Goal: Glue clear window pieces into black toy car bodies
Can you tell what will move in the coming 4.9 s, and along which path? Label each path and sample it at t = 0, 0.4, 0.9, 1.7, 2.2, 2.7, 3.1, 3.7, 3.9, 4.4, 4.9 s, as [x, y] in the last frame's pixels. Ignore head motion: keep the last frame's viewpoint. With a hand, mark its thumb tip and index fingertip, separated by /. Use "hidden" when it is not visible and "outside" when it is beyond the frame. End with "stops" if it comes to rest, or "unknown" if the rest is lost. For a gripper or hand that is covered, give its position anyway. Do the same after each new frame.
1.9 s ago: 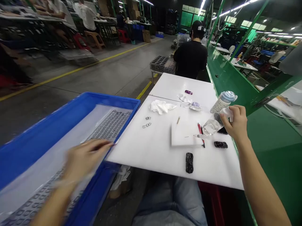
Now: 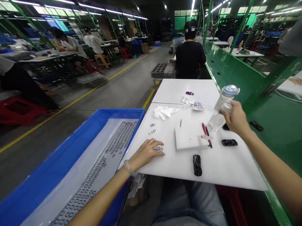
small white wiping tissue: [227, 107] [261, 113] [205, 195] [205, 186] [213, 170] [207, 174] [208, 173] [211, 173] [223, 151] [227, 153] [227, 153]
black toy car body: [197, 164] [197, 164] [197, 164] [197, 164] [197, 164] [197, 164] [197, 165] [197, 165] [197, 165] [289, 198] outside
black toy car body: [256, 126] [256, 126] [256, 126] [256, 126] [256, 126] [256, 126] [256, 126] [256, 126] [256, 126] [256, 126] outside
left hand: [157, 150]/[165, 156] [164, 153]/[165, 158] [200, 195]/[202, 193] [193, 186]/[195, 184] [193, 172]/[195, 169] [197, 171]/[199, 167] [194, 167]/[195, 165] [191, 168]/[194, 166] [178, 165]/[181, 163] [191, 171]/[192, 166] [190, 176]/[193, 168]
right hand: [226, 109]/[230, 103] [283, 94]/[278, 109] [201, 193]/[198, 199] [207, 189]/[203, 185] [214, 170]/[212, 171] [204, 169]/[202, 170] [203, 169]/[202, 170] [207, 166]/[205, 166] [222, 154]/[225, 147] [282, 198]/[292, 193] [288, 155]/[293, 155]

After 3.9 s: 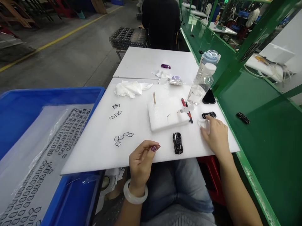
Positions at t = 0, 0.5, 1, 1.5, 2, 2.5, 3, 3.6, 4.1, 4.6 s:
black toy car body: [177, 143] [257, 154] [270, 170] [289, 193] [289, 193] [289, 193] [289, 193] hidden hidden hidden
black toy car body: [243, 118] [243, 118] [252, 124] [177, 144] [177, 146] [179, 153] stops
clear glue syringe: [185, 110] [185, 110] [185, 110] [185, 110] [195, 106] [215, 141] [208, 141] [214, 151] [215, 153] [210, 154]
left hand: [154, 147]/[158, 145] [171, 151]/[173, 145] [171, 156]/[174, 147] [169, 153]/[168, 140] [176, 154]/[176, 140] [175, 160]/[179, 144] stops
right hand: [203, 127]/[206, 120] [250, 155]/[257, 149] [257, 119]/[260, 119] [175, 152]/[173, 144] [191, 112]/[186, 115] [239, 133]/[213, 154] [225, 134]/[204, 152] [241, 150]/[208, 160] [238, 153]/[209, 162] [236, 156]/[209, 167]

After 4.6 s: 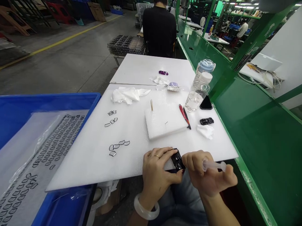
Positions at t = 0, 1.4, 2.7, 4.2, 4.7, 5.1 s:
small white wiping tissue: [205, 131] hidden hidden [209, 143] [200, 149] [191, 156]
black toy car body: [177, 161] [174, 154] [174, 155] [172, 151] stops
clear glue syringe: [209, 164] [184, 116] stops
black tweezers with yellow band: [187, 118] hidden [197, 125] [194, 130] stops
left hand: [176, 168]/[177, 152] [174, 161]/[170, 145] [173, 161]/[171, 145] [126, 143]/[131, 143] [170, 164]/[166, 148] [173, 182]/[170, 159]
right hand: [235, 167]/[208, 177] [205, 121]/[207, 122] [207, 127]/[203, 124] [201, 143]/[201, 144] unknown

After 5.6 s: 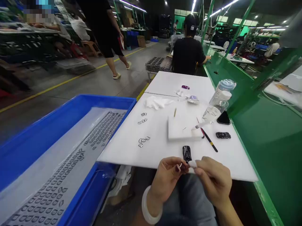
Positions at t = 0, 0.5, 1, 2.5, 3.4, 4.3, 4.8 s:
small white wiping tissue: [192, 165] [192, 164] [205, 158] [198, 162] [205, 142] stops
black toy car body: [187, 154] [187, 154] [187, 154] [188, 155] [191, 156] [280, 190] [285, 202]
left hand: [181, 167]/[183, 163] [185, 165]/[183, 161] [184, 163]/[185, 161] [185, 162]/[190, 149] [188, 169]/[187, 146] [187, 168]/[186, 148] unknown
right hand: [195, 167]/[191, 165] [193, 169]/[191, 166] [206, 163]/[202, 161] [196, 160]/[195, 160] [191, 155]/[196, 149] [266, 189]/[277, 185] [239, 107]/[239, 110]

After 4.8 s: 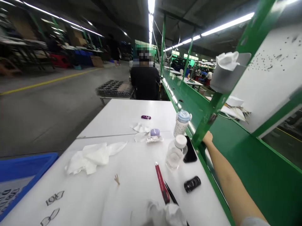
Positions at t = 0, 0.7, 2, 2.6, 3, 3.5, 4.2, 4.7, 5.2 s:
small white wiping tissue: [168, 215] [168, 215] [168, 215] [168, 215] [168, 215] [168, 215] [168, 215] [183, 223] outside
clear glue syringe: [156, 207] [156, 207] outside outside outside outside [147, 201] stops
right hand: [201, 132]/[202, 134] outside outside outside outside outside [179, 208]/[179, 204] [182, 204]/[185, 205] unknown

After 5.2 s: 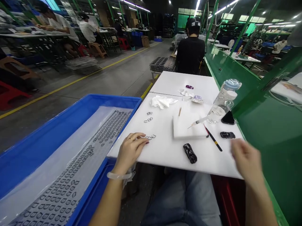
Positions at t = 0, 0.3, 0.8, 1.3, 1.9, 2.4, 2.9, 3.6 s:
small white wiping tissue: [212, 152] [206, 156] [196, 165] [230, 160] [194, 166] [208, 158] [200, 161] [217, 149]
left hand: [145, 141]/[149, 142] [156, 145]/[159, 143] [193, 163]/[195, 160] [186, 159]/[188, 159] [189, 163]/[188, 160] [189, 160]/[188, 158] [189, 158]/[190, 152] [187, 155]/[188, 146]

